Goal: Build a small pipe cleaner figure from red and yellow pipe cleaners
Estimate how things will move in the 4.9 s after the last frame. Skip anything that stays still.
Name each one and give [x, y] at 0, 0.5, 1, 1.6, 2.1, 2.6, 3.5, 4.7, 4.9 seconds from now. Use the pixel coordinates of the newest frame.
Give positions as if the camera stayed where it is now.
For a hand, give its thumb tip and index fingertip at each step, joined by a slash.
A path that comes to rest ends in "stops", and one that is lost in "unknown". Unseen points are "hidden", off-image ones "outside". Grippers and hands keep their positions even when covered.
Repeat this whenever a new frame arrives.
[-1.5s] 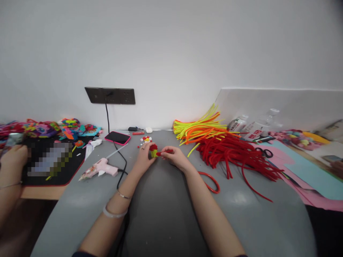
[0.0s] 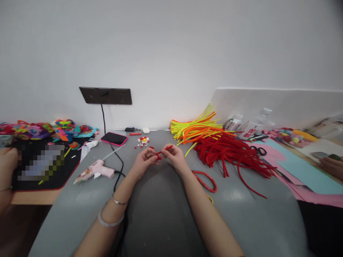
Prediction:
scissors with red and yellow handles: [200, 182] [193, 184] [197, 213] [179, 196] [176, 194] [177, 193] [197, 172] [198, 164] [198, 164]
length of red pipe cleaner: [163, 151] [165, 155] [169, 160] [168, 159] [171, 163] [172, 163] [169, 169] stops
short red pipe cleaner snippet: hidden hidden hidden hidden hidden hidden [162, 158] [157, 154] [156, 154]
left hand: [158, 156]/[156, 154] [161, 160]/[156, 160] [161, 159]/[158, 157] [160, 158]/[156, 157] [163, 162]/[157, 161] [164, 162]/[156, 162] [163, 160]/[161, 157] [158, 155]/[151, 154] [155, 153]/[150, 152]
right hand: [161, 150]/[163, 149] [201, 194]/[201, 187] [191, 222]/[193, 218] [170, 200]/[176, 203] [169, 191]/[178, 199] [168, 191]/[177, 200] [198, 175]/[200, 171] [157, 153]/[159, 157] [156, 152]/[157, 155]

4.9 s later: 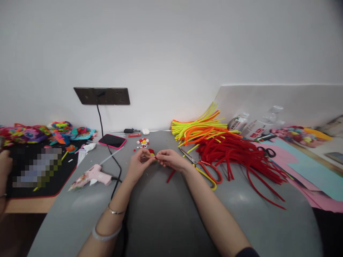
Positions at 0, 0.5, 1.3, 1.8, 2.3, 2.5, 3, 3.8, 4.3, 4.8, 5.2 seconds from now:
left hand: [155, 157]/[149, 156] [156, 164]/[151, 150] [153, 161]/[153, 149] [156, 160]/[154, 158] stops
right hand: [156, 156]/[157, 159] [154, 157]/[157, 159] [158, 156]/[159, 158] [157, 157]/[159, 154] [156, 158]/[158, 152] [156, 160]/[158, 152] [156, 157]/[157, 159] [155, 162]/[158, 161] [155, 155]/[155, 149] [158, 155]/[156, 155] [157, 153]/[161, 154]

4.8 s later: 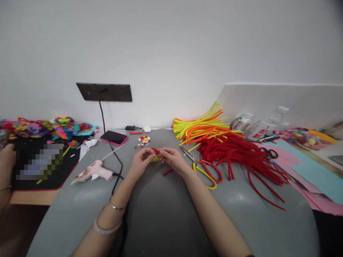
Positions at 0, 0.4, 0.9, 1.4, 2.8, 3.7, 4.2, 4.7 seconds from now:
short red pipe cleaner snippet: [157, 152] [158, 153] [155, 155] [159, 154] [160, 156] [159, 157] [160, 160] [161, 161]
left hand: [156, 154]/[154, 155] [157, 156]/[156, 156] [153, 155]/[152, 151] [156, 156]/[151, 153] [158, 157]/[156, 161] [158, 159]/[155, 159] [161, 163]/[158, 164] [161, 166]/[160, 161]
right hand: [159, 153]/[157, 153] [158, 151]/[162, 152] [156, 157]/[157, 159] [157, 155]/[159, 156] [158, 157]/[159, 158] [158, 159]/[158, 159] [159, 162]/[161, 161] [160, 164]/[162, 161]

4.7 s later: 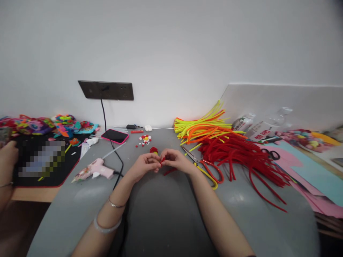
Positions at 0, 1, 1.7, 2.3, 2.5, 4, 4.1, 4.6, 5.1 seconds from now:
scissors with red and yellow handles: [203, 167] [203, 167] [203, 167] [203, 167] [203, 167] [216, 177] [211, 179] [182, 206] [179, 199]
short red pipe cleaner snippet: [162, 161] [159, 156] [159, 157] [156, 154] [156, 154] [165, 164] [165, 163] [161, 158] [163, 160]
left hand: [162, 165]/[161, 160] [160, 159]/[159, 156] [159, 158]/[158, 157] [154, 155]/[156, 154] [154, 156]/[156, 155] [162, 164]/[162, 165] [161, 163]/[161, 164] [158, 160]/[158, 160] [159, 161]/[159, 162]
right hand: [162, 163]/[163, 161] [160, 156]/[161, 155] [160, 157]/[160, 157] [163, 153]/[161, 152] [163, 154]/[160, 154] [225, 184]/[203, 184] [216, 184]/[198, 187] [176, 202]/[175, 217] [169, 192]/[173, 209]

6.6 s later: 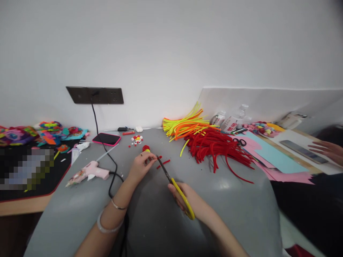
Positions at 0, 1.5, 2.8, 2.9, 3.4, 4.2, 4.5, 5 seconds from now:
scissors with red and yellow handles: [175, 187] [193, 166] stops
left hand: [156, 159]/[156, 160] [161, 167]/[163, 164] [157, 158]/[156, 157] [157, 158]/[156, 158] [157, 158]/[158, 158] [156, 157]/[155, 157] stops
right hand: [166, 184]/[174, 198] [189, 156]/[192, 156] [158, 157]/[159, 156] [158, 157]/[160, 155] [159, 156]/[160, 153] [159, 158]/[160, 156] stops

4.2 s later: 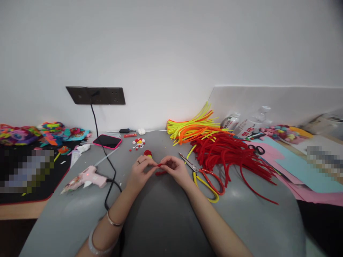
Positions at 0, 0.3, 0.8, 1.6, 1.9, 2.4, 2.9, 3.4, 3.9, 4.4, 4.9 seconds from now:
short red pipe cleaner snippet: [160, 165] [160, 165] [160, 166] [159, 166] [159, 165] [154, 160] [153, 158] [154, 157] [155, 157] hidden hidden
left hand: [158, 166]/[157, 166] [158, 166]/[158, 166] [156, 165]/[157, 167] [160, 168]/[157, 167] [157, 165]/[157, 166] [151, 159]/[151, 158] [152, 163]/[148, 151] [154, 164]/[151, 148] [150, 156]/[147, 151] [148, 155]/[145, 151] [151, 159]/[147, 153]
right hand: [160, 167]/[162, 165] [161, 166]/[162, 164] [160, 166]/[162, 165] [160, 164]/[162, 167] [160, 165]/[161, 166] [155, 159]/[156, 159] [153, 158]/[154, 158] [153, 158]/[154, 159] [155, 157]/[156, 159] [152, 161]/[154, 162] [154, 158]/[156, 160]

